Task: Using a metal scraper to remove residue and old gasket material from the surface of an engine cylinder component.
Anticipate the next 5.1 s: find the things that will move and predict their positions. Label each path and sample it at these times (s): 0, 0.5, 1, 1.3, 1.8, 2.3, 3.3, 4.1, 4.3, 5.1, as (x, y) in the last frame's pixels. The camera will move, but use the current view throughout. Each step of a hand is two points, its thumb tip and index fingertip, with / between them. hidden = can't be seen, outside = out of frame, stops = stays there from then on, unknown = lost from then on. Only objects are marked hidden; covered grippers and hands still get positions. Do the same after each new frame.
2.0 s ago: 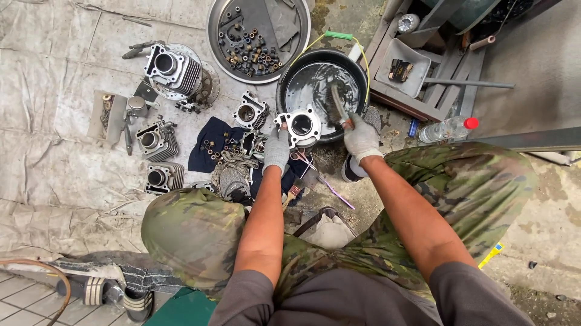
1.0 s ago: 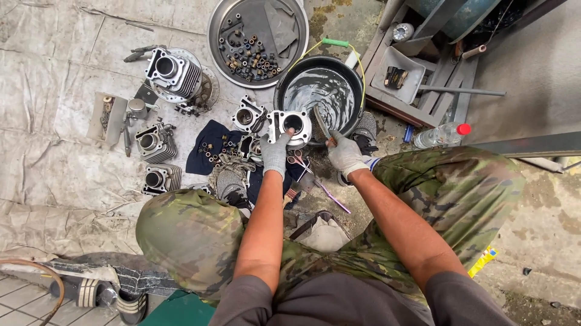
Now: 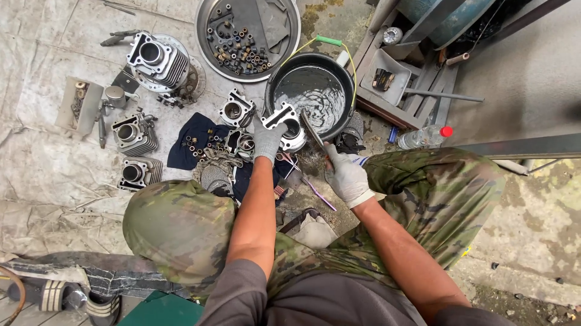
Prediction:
long-handled wire brush: (314, 135) (303, 116) (307, 127) (301, 111) (302, 117) (309, 132) (310, 124) (312, 116) (319, 128) (321, 129)
left hand: (280, 126)/(257, 116) (286, 126)/(267, 116) (287, 125)/(268, 117) (284, 124)/(266, 118) (285, 124)/(266, 118) (287, 123)/(263, 118) (286, 122)/(266, 119) stops
right hand: (328, 164)/(324, 145) (314, 146)/(310, 127) (315, 161)/(313, 141) (310, 144)/(308, 125) (311, 153)/(306, 132) (319, 165)/(314, 143) (316, 152)/(312, 134) (325, 144)/(322, 131) (331, 157)/(326, 142) (332, 156)/(326, 140)

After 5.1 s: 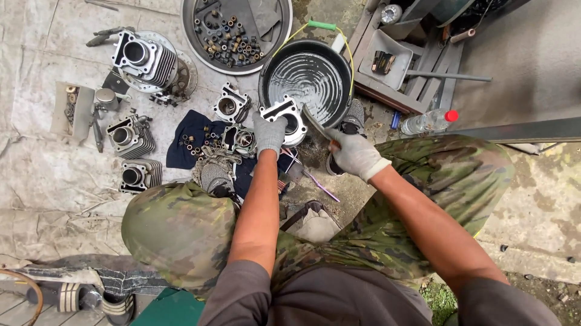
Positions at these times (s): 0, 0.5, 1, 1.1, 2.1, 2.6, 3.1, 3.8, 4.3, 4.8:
long-handled wire brush: (317, 125) (312, 114) (311, 108) (313, 115) (306, 118) (304, 116) (310, 130) (314, 114) (324, 111) (327, 114)
right hand: (329, 153)/(323, 136) (317, 137)/(312, 121) (314, 133)/(312, 115) (317, 145)/(313, 127) (316, 159)/(312, 135) (319, 154)/(313, 134) (323, 173)/(318, 148) (320, 157)/(320, 134) (328, 153)/(329, 132) (334, 142)/(332, 124)

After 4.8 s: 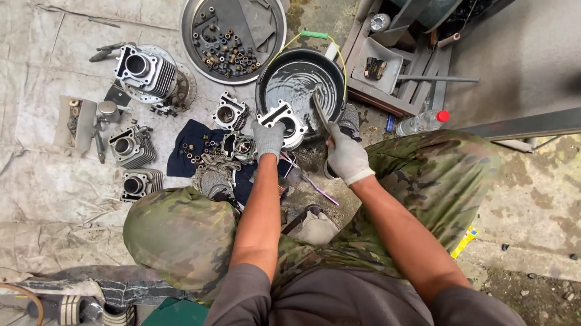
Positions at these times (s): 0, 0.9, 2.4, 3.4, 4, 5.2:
long-handled wire brush: (320, 116) (319, 138) (295, 127) (299, 138) (296, 124) (304, 110)
right hand: (328, 143)/(325, 126) (327, 161)/(326, 147) (311, 170)/(304, 143) (318, 186)/(309, 158) (305, 169)/(302, 138) (321, 150)/(316, 129)

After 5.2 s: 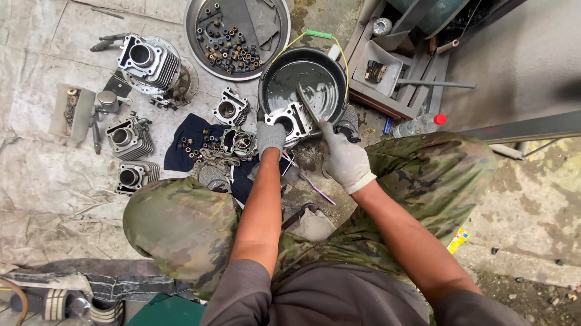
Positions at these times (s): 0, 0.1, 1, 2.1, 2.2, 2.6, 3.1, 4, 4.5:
long-handled wire brush: (309, 106) (307, 120) (308, 126) (318, 132) (309, 114) (308, 133) (310, 136) (309, 129) (301, 115)
left hand: (277, 128)/(268, 127) (276, 127)/(267, 124) (277, 125)/(263, 115) (279, 127)/(271, 115) (277, 127)/(272, 116) (278, 127)/(271, 115) (278, 127)/(271, 115) (278, 128)/(270, 116) (293, 129)/(272, 130)
right hand: (324, 146)/(320, 125) (324, 152)/(318, 132) (325, 163)/(319, 141) (328, 168)/(323, 147) (321, 151)/(313, 130) (323, 178)/(320, 154) (330, 184)/(326, 161) (324, 172)/(316, 146) (322, 150)/(312, 128)

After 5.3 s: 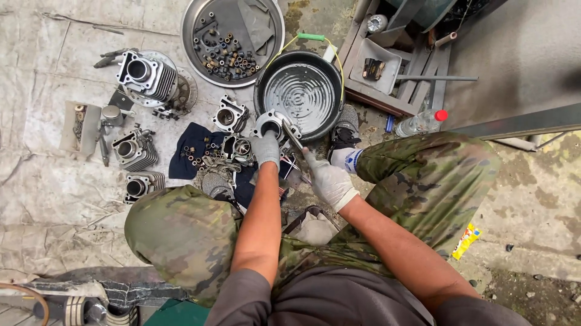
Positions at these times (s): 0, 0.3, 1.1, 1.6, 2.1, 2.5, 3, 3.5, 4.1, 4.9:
long-handled wire brush: (293, 139) (285, 124) (299, 127) (288, 119) (283, 117) (286, 119) (293, 130) (290, 122) (288, 127) (287, 123)
left hand: (271, 135)/(261, 135) (267, 132)/(257, 130) (266, 130)/(256, 128) (263, 129)/(253, 125) (262, 129)/(252, 125) (263, 128)/(254, 124) (264, 127)/(250, 121) (264, 128)/(251, 122) (261, 129)/(252, 124) (266, 129)/(257, 127)
right hand: (312, 173)/(304, 149) (299, 158)/(291, 134) (308, 157)/(304, 138) (294, 145)/(292, 126) (283, 141)/(284, 123) (302, 145)/(294, 126) (318, 160)/(304, 142) (308, 153)/(296, 132) (300, 160)/(295, 140) (303, 152)/(295, 137)

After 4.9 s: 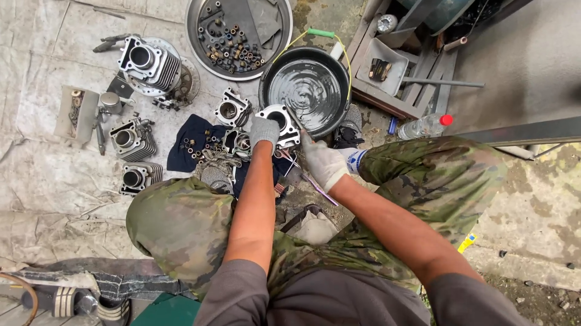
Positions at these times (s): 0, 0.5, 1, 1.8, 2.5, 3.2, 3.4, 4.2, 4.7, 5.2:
long-handled wire brush: (295, 120) (303, 134) (302, 132) (297, 124) (309, 126) (310, 136) (305, 122) (303, 121) (311, 134) (303, 119)
right hand: (310, 150)/(303, 135) (321, 166)/(310, 145) (319, 161)/(311, 144) (316, 151)/(307, 137) (316, 148)/(312, 137) (314, 162)/(311, 146) (309, 143)/(307, 130) (305, 141)/(303, 131) (318, 158)/(318, 143) (304, 142)/(304, 129)

